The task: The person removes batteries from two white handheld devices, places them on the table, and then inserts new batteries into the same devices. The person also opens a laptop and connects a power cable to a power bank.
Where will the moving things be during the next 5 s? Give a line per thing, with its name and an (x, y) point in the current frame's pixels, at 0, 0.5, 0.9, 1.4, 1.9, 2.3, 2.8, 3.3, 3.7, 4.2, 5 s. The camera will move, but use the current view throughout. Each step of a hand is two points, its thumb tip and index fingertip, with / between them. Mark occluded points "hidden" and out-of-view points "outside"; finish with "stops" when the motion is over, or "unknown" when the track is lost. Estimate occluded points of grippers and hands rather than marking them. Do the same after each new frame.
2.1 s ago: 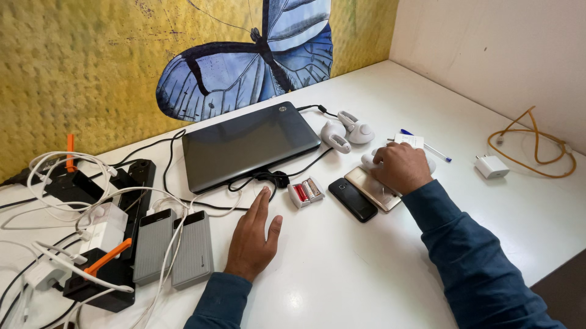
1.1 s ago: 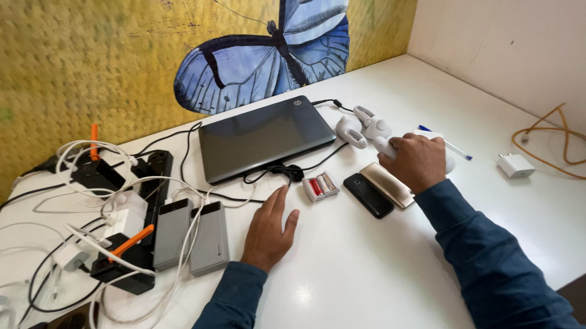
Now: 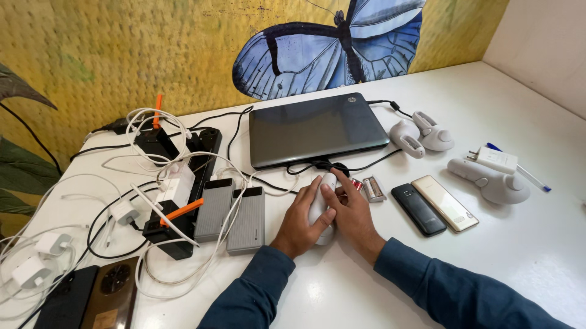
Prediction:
white handheld controller: (322, 207) (316, 204) (314, 193) (314, 193) (316, 194) (332, 198) (319, 194) (320, 193) (317, 193) (319, 195) (312, 199)
left hand: (334, 211)/(318, 176) (319, 209)/(312, 175) (316, 207)/(306, 168) (315, 207)/(306, 170) (318, 207)/(307, 170) (329, 214)/(324, 177) (320, 207)/(313, 172) (320, 209)/(315, 172) stops
right hand: (325, 187)/(331, 172) (324, 186)/(324, 170) (324, 188)/(327, 170) (325, 187)/(328, 172) (331, 179)/(335, 166) (349, 163)/(352, 155) (335, 185)/(333, 166) (336, 187)/(335, 167) (332, 186)/(331, 166) (335, 187)/(331, 168) (328, 198)/(314, 185)

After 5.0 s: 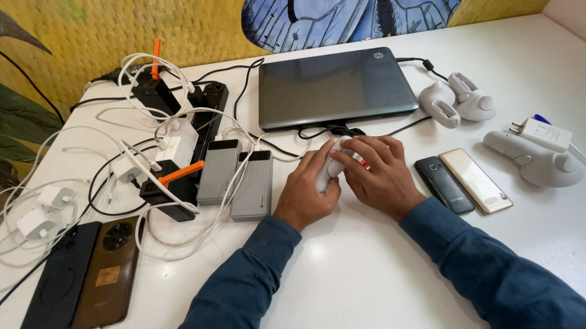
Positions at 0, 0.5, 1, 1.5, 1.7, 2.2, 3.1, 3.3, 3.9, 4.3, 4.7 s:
white handheld controller: (328, 169) (328, 174) (326, 180) (304, 159) (307, 158) (310, 158) (313, 157) (318, 154) (311, 166) (335, 163) (422, 105)
white battery holder with silver batteries: hidden hidden (340, 168) (352, 152) (353, 151) (338, 175) (338, 189) (340, 190) (346, 194) stops
left hand: (332, 182)/(330, 139) (332, 184)/(331, 152) (343, 184)/(332, 161) (314, 168)/(298, 149) (314, 170)/(303, 151) (311, 170)/(304, 153) (318, 172)/(315, 157) (321, 169)/(319, 157) (320, 167)/(309, 156) (337, 173)/(317, 154) (350, 182)/(350, 155)
right hand: (346, 168)/(331, 153) (352, 166)/(333, 154) (353, 165)/(338, 150) (363, 151)/(357, 135) (362, 151)/(356, 135) (347, 172)/(343, 159) (340, 174)/(342, 164) (340, 177)/(341, 161) (326, 202)/(326, 157) (331, 192)/(344, 147) (403, 137)/(431, 100)

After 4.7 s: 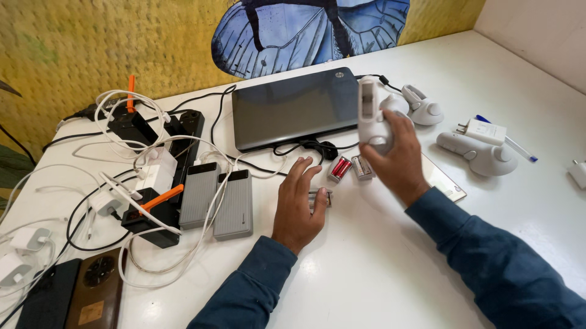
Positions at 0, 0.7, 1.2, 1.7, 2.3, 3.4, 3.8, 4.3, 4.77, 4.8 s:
white handheld controller: (374, 117) (451, 92) (448, 99) (446, 100) (438, 88) (450, 98) stops
left hand: (322, 192)/(318, 167) (326, 196)/(322, 179) (334, 203)/(327, 186) (334, 205)/(327, 187) (329, 205)/(326, 184) (329, 206)/(332, 178) stops
right hand: (366, 146)/(384, 111) (445, 98)/(462, 92) (449, 100)/(452, 103) (453, 104)/(458, 98) (427, 102)/(434, 87) (333, 203)/(335, 178) stops

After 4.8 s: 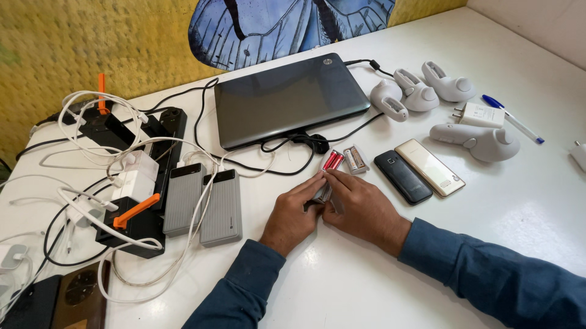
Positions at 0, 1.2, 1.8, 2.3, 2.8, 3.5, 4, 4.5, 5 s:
left hand: (321, 206)/(326, 178) (316, 201)/(320, 179) (321, 195)/(319, 176) (320, 194)/(319, 176) (320, 197)/(318, 178) (317, 195)/(317, 178) (319, 195)/(319, 175) (317, 190)/(315, 174) (315, 183)/(310, 170)
right hand: (330, 205)/(328, 171) (330, 201)/(319, 168) (326, 202)/(321, 167) (325, 203)/(318, 170) (327, 204)/(319, 172) (323, 203)/(320, 172) (318, 199)/(320, 170) (332, 196)/(328, 174) (406, 142)/(410, 128)

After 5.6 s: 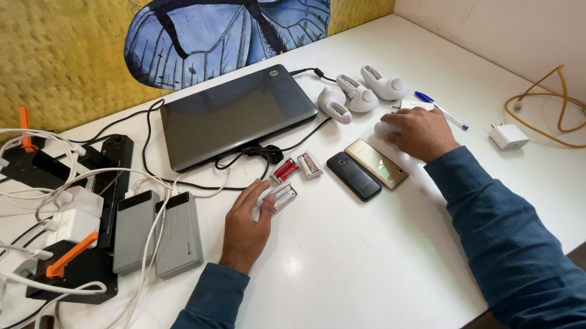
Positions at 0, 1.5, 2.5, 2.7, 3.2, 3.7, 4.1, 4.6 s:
white handheld controller: (394, 132) (301, 204) (297, 211) (296, 211) (290, 216) (288, 217) (285, 219) (243, 194)
left hand: (272, 195)/(268, 183) (298, 224)/(288, 194) (302, 228)/(292, 203) (304, 227)/(293, 202) (302, 226)/(291, 200) (302, 229)/(289, 199) (300, 230)/(288, 196) (260, 199)/(236, 186)
right hand: (386, 139)/(384, 120) (303, 169)/(305, 175) (316, 199)/(306, 192) (314, 200)/(304, 191) (317, 210)/(301, 193) (317, 213)/(304, 195) (318, 208)/(302, 188) (317, 203)/(309, 185)

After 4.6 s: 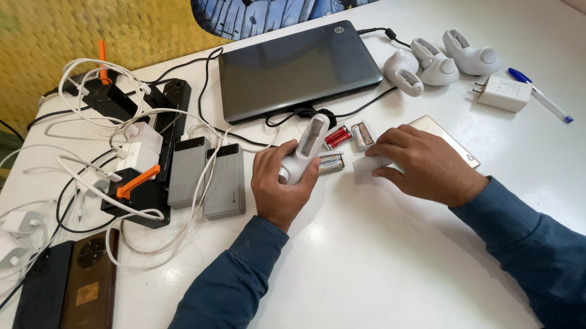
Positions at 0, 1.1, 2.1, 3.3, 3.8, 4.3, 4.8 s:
white handheld controller: (303, 151) (413, 102) (472, 96) (474, 101) stops
white battery holder with silver batteries: (330, 164) (330, 164) (337, 159) (331, 164) (333, 169) (340, 169) (340, 170)
white battery holder with silver batteries: (370, 168) (376, 164) (376, 164) (373, 169) (365, 165) (358, 160) (358, 163)
left hand: (318, 160)/(295, 142) (339, 172)/(332, 148) (336, 177)/(341, 158) (331, 173)/(326, 150) (345, 185)/(328, 152) (351, 188)/(336, 156) (350, 187)/(335, 152)
right hand: (377, 174)/(371, 154) (423, 127)/(423, 97) (465, 116)/(490, 98) (387, 162)/(387, 141) (361, 187)/(363, 154) (375, 159)/(363, 160) (401, 145)/(409, 126)

